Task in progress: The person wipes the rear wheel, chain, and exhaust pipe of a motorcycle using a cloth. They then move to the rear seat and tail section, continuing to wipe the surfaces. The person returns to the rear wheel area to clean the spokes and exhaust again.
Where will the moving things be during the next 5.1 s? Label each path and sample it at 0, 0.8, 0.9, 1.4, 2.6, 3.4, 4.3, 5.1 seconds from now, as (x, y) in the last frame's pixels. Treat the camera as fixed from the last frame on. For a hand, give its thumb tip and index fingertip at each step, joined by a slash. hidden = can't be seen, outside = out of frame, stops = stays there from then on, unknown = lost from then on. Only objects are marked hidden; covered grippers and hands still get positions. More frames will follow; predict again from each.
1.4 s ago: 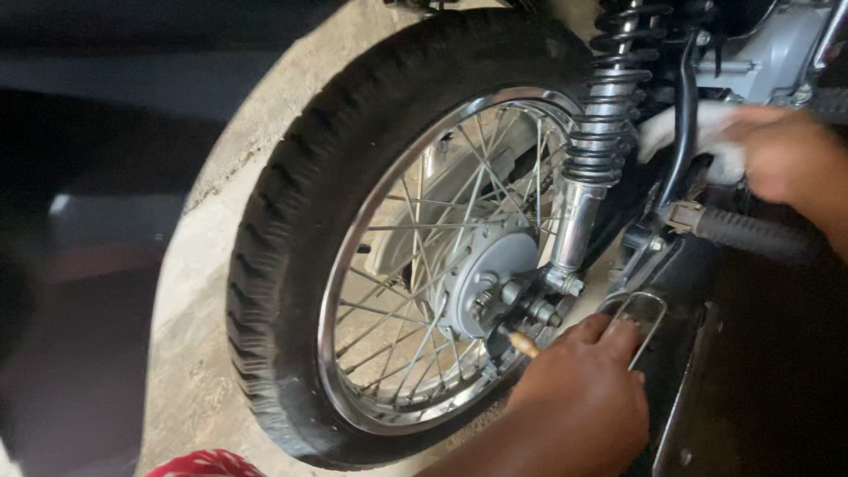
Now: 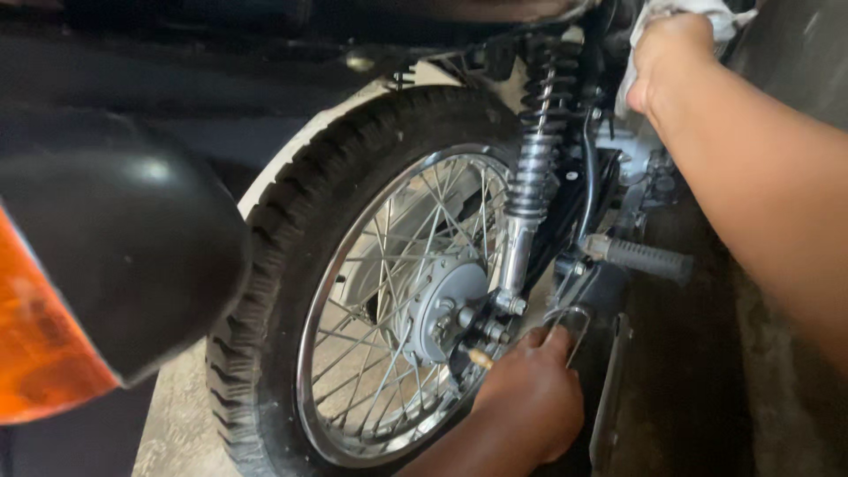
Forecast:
dirty white cloth: (673, 24) (646, 15) (659, 40) (717, 148) (621, 221) (631, 272) (603, 290) (619, 334)
left hand: (573, 379)/(562, 343) (573, 378)/(560, 338) (571, 380)/(559, 344) (573, 380)/(562, 344) (572, 384)/(571, 333) (575, 375)/(573, 339) (563, 392)/(557, 362) (557, 407)/(552, 376)
right hand: outside (630, 3)/outside outside (718, 146)/(732, 129) (630, 242)/(637, 250) (649, 295)/(626, 273) (610, 312)/(608, 323) (622, 350)/(617, 354)

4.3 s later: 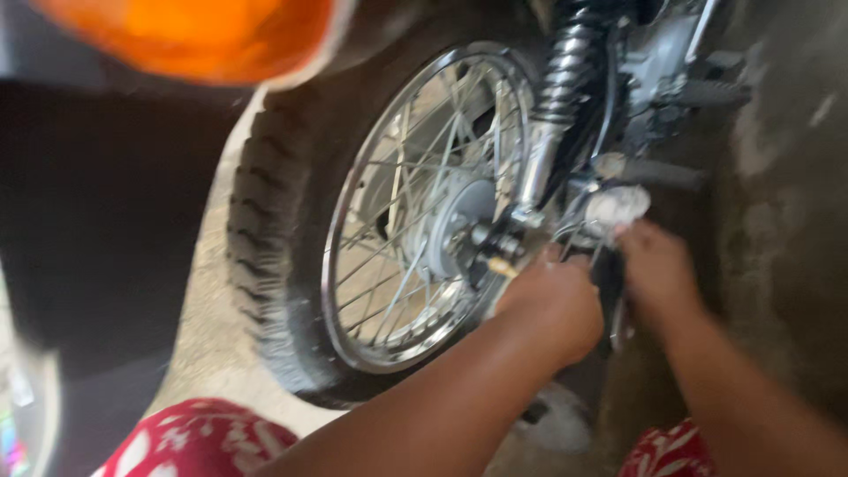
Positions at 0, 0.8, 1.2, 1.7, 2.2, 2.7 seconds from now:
dirty white cloth: (616, 209) (636, 246) (627, 262) (623, 394) hidden hidden
left hand: (588, 295)/(579, 270) (580, 309)/(573, 284) (607, 329)/(570, 280) (696, 435)/(642, 356) unknown
right hand: (622, 229)/(617, 242) (639, 259)/(631, 266) (617, 280)/(622, 282) (639, 442)/(623, 431) unknown

